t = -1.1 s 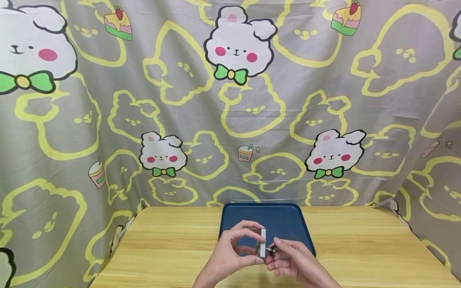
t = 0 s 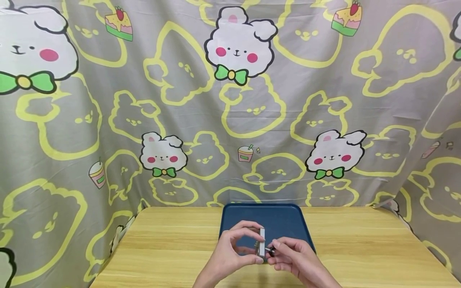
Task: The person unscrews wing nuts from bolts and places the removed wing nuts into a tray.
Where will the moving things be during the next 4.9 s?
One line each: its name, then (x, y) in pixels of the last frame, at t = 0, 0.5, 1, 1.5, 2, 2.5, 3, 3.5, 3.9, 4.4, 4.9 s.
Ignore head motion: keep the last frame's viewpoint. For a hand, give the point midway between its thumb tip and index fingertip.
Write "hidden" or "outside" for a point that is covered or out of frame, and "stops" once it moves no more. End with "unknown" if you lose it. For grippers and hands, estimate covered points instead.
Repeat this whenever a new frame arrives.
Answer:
white block with metal bolt: (261, 244) (262, 243) (261, 242) (259, 240) (260, 242) (261, 243) (264, 234) (262, 217) (261, 210) stops
black wing nut: (272, 251) (270, 248) (272, 249) (270, 247) (271, 248) (271, 249) (275, 240) (275, 223) (273, 216) stops
left hand: (264, 250) (264, 249) (264, 248) (262, 246) (263, 248) (264, 248) (267, 241) (265, 224) (263, 216) stops
right hand: (271, 247) (270, 249) (266, 252) (267, 251) (273, 239) (271, 247) (273, 239) (273, 228) (272, 223) (280, 211) (275, 210)

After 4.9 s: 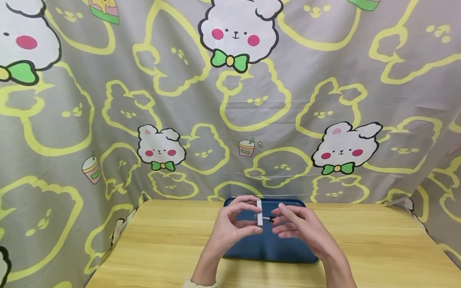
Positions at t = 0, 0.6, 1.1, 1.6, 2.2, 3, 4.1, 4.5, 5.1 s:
right hand: (276, 212) (271, 219) (272, 224) (270, 225) (279, 212) (272, 225) (267, 222) (269, 220) (272, 219)

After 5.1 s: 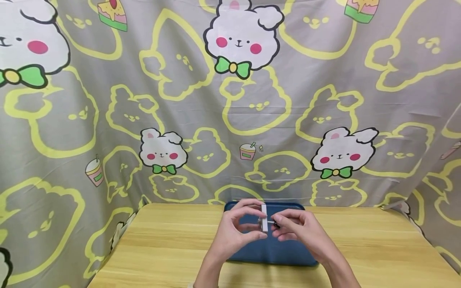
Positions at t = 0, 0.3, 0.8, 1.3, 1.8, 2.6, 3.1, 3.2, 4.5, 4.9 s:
white block with metal bolt: (264, 218) (265, 219) (260, 216) (256, 213) (256, 213) (263, 218) (262, 217) (262, 217) (255, 212) (259, 215)
black wing nut: (277, 224) (277, 225) (274, 222) (271, 220) (270, 216) (276, 224) (275, 224) (275, 223) (271, 217) (273, 220)
left hand: (267, 226) (268, 227) (263, 222) (259, 218) (259, 219) (266, 225) (265, 224) (264, 224) (258, 219) (261, 222)

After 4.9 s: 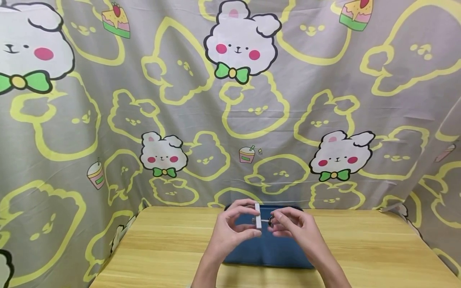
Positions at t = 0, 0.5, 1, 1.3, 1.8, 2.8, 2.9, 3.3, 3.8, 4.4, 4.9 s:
left hand: (260, 223) (264, 226) (261, 224) (259, 222) (255, 220) (261, 225) (261, 225) (261, 226) (258, 223) (254, 220) (252, 219)
right hand: (274, 215) (270, 222) (270, 223) (267, 226) (265, 227) (270, 221) (270, 222) (270, 223) (268, 225) (264, 225) (263, 220)

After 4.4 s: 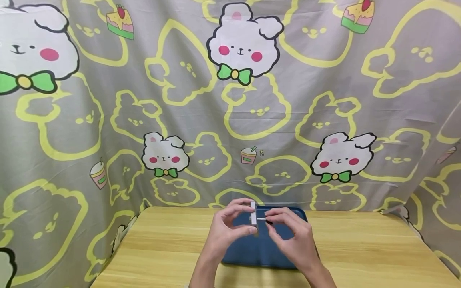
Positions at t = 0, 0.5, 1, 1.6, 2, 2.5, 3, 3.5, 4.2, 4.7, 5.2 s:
right hand: (266, 225) (264, 220) (273, 214) (270, 225) (270, 224) (266, 227) (264, 226) (274, 212) (270, 222) (270, 223) (267, 228)

